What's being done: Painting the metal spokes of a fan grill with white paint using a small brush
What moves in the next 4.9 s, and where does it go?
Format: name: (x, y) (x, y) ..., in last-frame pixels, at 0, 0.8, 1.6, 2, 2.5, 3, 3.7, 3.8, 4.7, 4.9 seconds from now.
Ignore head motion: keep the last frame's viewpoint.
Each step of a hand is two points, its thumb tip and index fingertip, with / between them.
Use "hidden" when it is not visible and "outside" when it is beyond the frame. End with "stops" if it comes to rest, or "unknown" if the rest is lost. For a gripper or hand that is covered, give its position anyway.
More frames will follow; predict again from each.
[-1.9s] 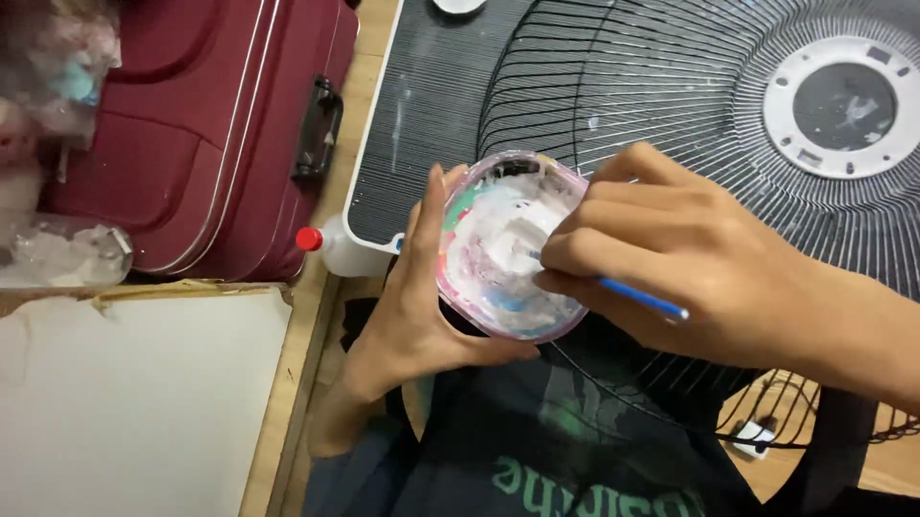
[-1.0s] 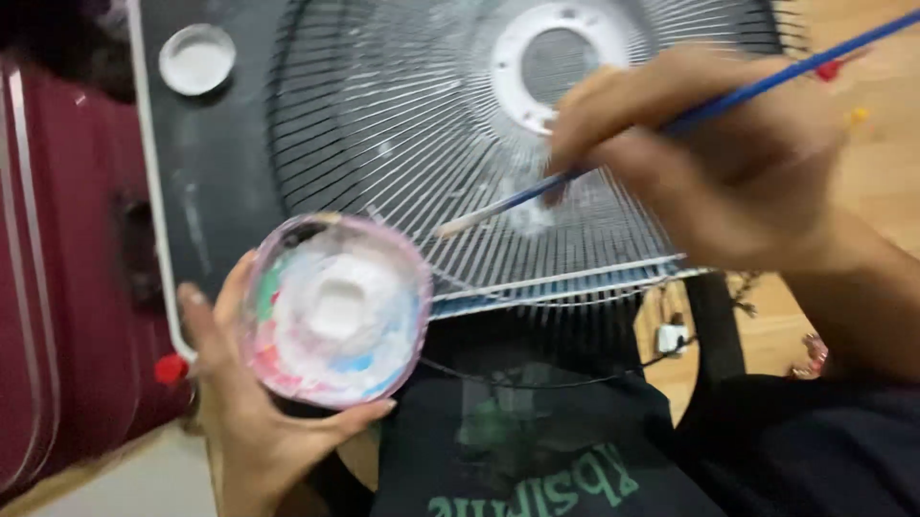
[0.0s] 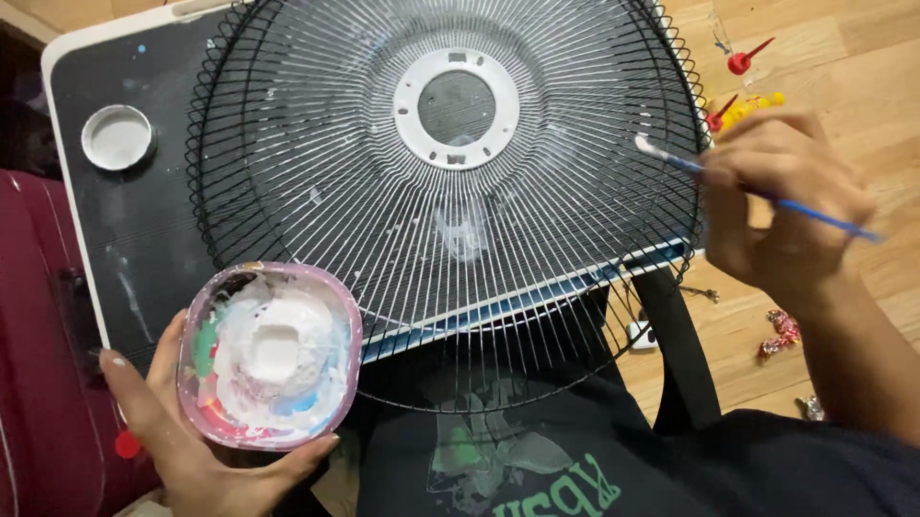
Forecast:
blue paintbrush: (755, 190) (771, 67) (750, 72) (783, 152) (788, 153) (795, 224) (808, 116) (766, 221) (762, 153) (756, 200)
left hand: (331, 436)/(105, 361) (335, 432)/(110, 356) (331, 433)/(112, 357) (332, 432)/(109, 358) (329, 429)/(110, 353) (324, 437)/(121, 350) stops
right hand: (723, 136)/(721, 171) (753, 41)/(742, 75) (743, 39)/(733, 80) (759, 109)/(740, 143) (776, 111)/(762, 139) (773, 176)/(761, 195) (789, 92)/(754, 143) (746, 176)/(726, 209) (744, 121)/(719, 157) (705, 154)/(686, 188)

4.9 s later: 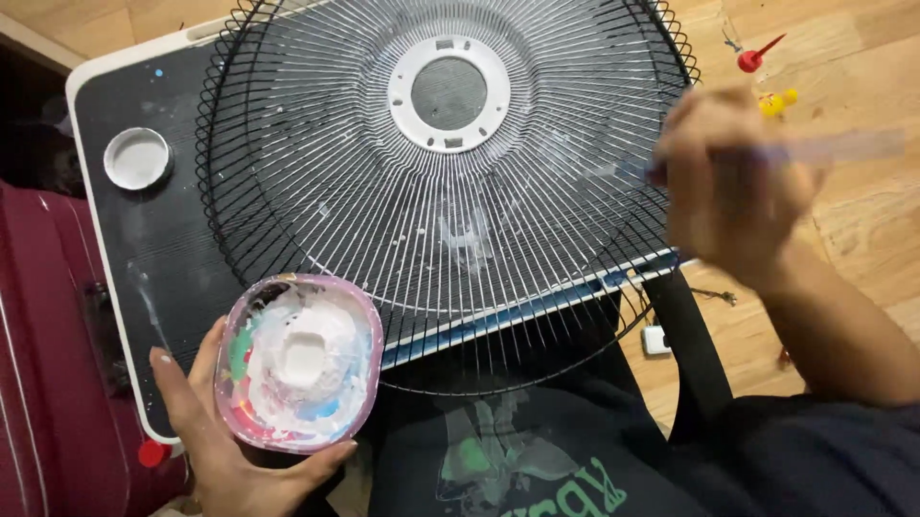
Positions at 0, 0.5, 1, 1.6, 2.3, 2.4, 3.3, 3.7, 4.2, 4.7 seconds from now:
blue paintbrush: (747, 157) (744, 110) (777, 79) (753, 130) (747, 50) (756, 102) (776, 113) (767, 180) (770, 108) (749, 62)
right hand: (692, 119)/(678, 154) (712, 88)/(691, 141) (746, 60)/(736, 86) (716, 97)/(699, 130) (750, 17)/(735, 48) (736, 71)/(713, 100) (782, 82)/(770, 105) (756, 142)/(738, 167) (769, 84)/(755, 101) (732, 37)/(726, 65)

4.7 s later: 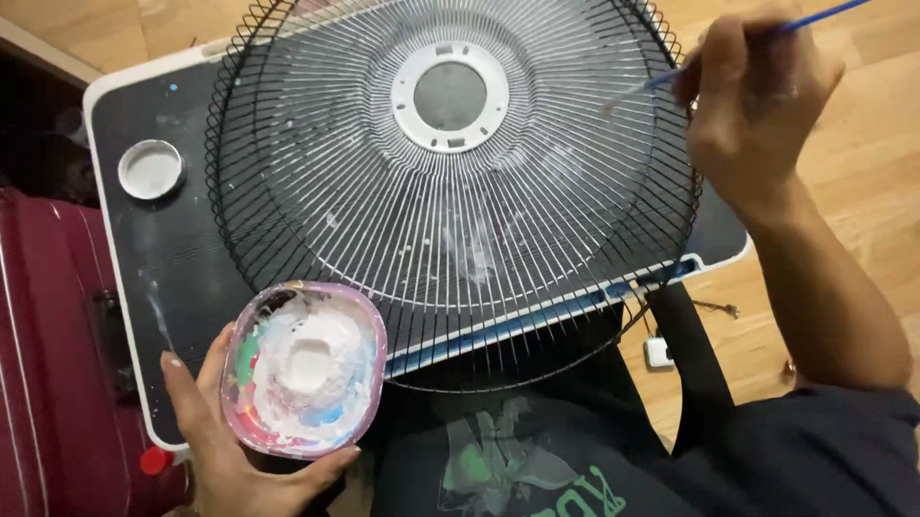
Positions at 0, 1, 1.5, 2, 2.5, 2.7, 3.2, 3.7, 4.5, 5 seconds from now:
pink plastic paint container: (303, 369) (311, 368) (323, 377) (328, 372) (324, 371) (324, 373) (325, 373) (341, 370) stops
blue paintbrush: (736, 52) (680, 270) (417, 378) (405, 321) (425, 332) (422, 330) (448, 309) (689, 48) (696, 8) (701, 21)
left hand: (351, 454)/(164, 358) (363, 449)/(191, 351) (394, 472)/(217, 363) (399, 466)/(224, 355) (397, 467)/(222, 360) (396, 468)/(223, 358) (399, 468)/(218, 361) (394, 459)/(214, 356) (386, 457)/(203, 364) (386, 455)/(205, 361)
right hand: (718, 28)/(713, 55) (661, 240)/(668, 293) (361, 400)/(361, 385) (363, 353)/(375, 337) (383, 352)/(386, 348) (377, 360)/(380, 348) (420, 318)/(423, 317) (738, 36)/(703, 43) outside/(649, 45) unknown

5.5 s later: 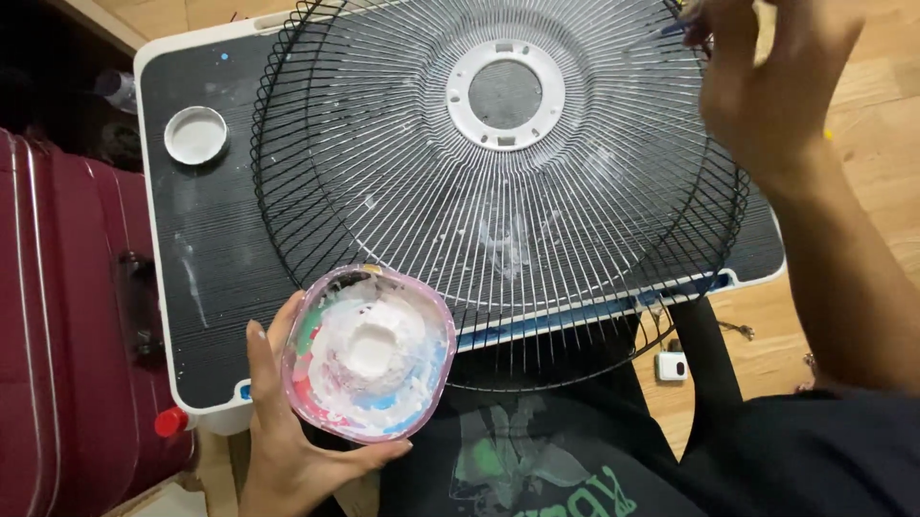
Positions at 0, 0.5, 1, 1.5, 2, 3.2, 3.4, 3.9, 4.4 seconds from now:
blue paintbrush: (779, 53) (782, 66) (788, 40) (747, 37) (759, 39) (776, 82) (789, 60) (734, 50) (716, 38)

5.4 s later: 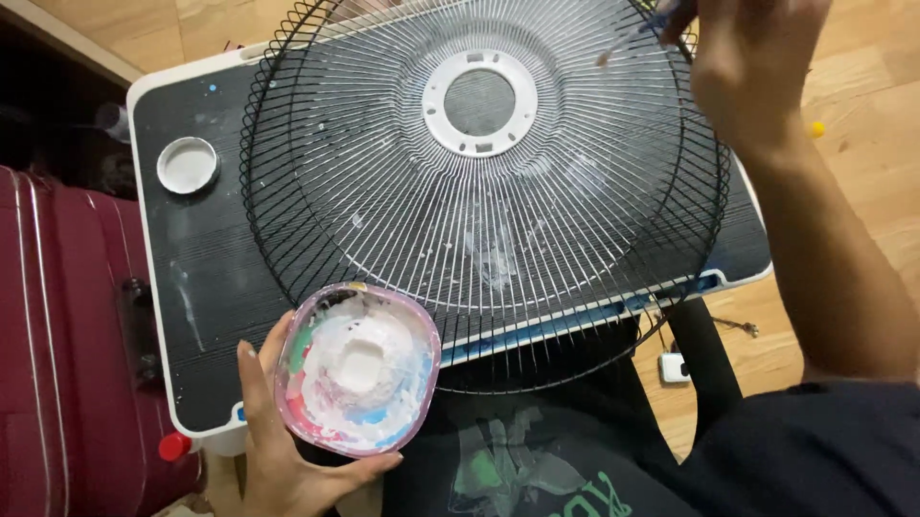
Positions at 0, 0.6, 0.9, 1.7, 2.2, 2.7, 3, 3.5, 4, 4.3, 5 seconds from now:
blue paintbrush: hidden (723, 51) (767, 54) (784, 42) (764, 31) (725, 32) (701, 40) (757, 123) (738, 183) (736, 129) (710, 160)
left hand: (395, 455)/(238, 345) (396, 453)/(241, 346) (397, 453)/(240, 344) (396, 455)/(242, 346) (395, 456)/(243, 346) (394, 455)/(242, 345) (395, 454)/(242, 346) (392, 462)/(206, 363) (407, 457)/(224, 355) stops

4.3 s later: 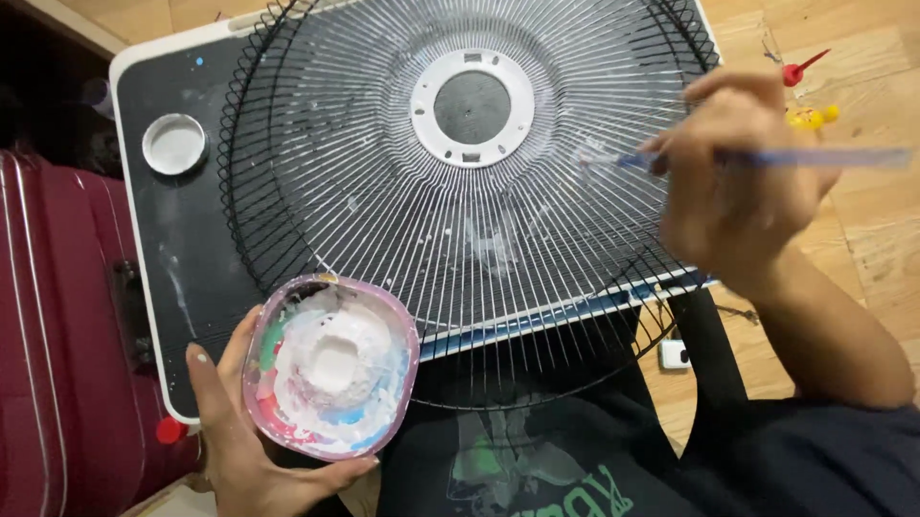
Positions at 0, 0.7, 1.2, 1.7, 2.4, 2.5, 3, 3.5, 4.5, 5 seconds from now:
blue paintbrush: (745, 158) (713, 189) (732, 145) (729, 183) (740, 240) (709, 235) (713, 252) (755, 249) (757, 212) (751, 227)
right hand: (687, 126)/(657, 166) (661, 151)/(641, 186) (670, 130)/(654, 181) (688, 146)/(671, 180) (659, 232)/(654, 230) (656, 229)/(647, 223) (643, 245)/(640, 232) (684, 232)/(677, 241) (695, 212)/(676, 215) (691, 223)/(678, 221)

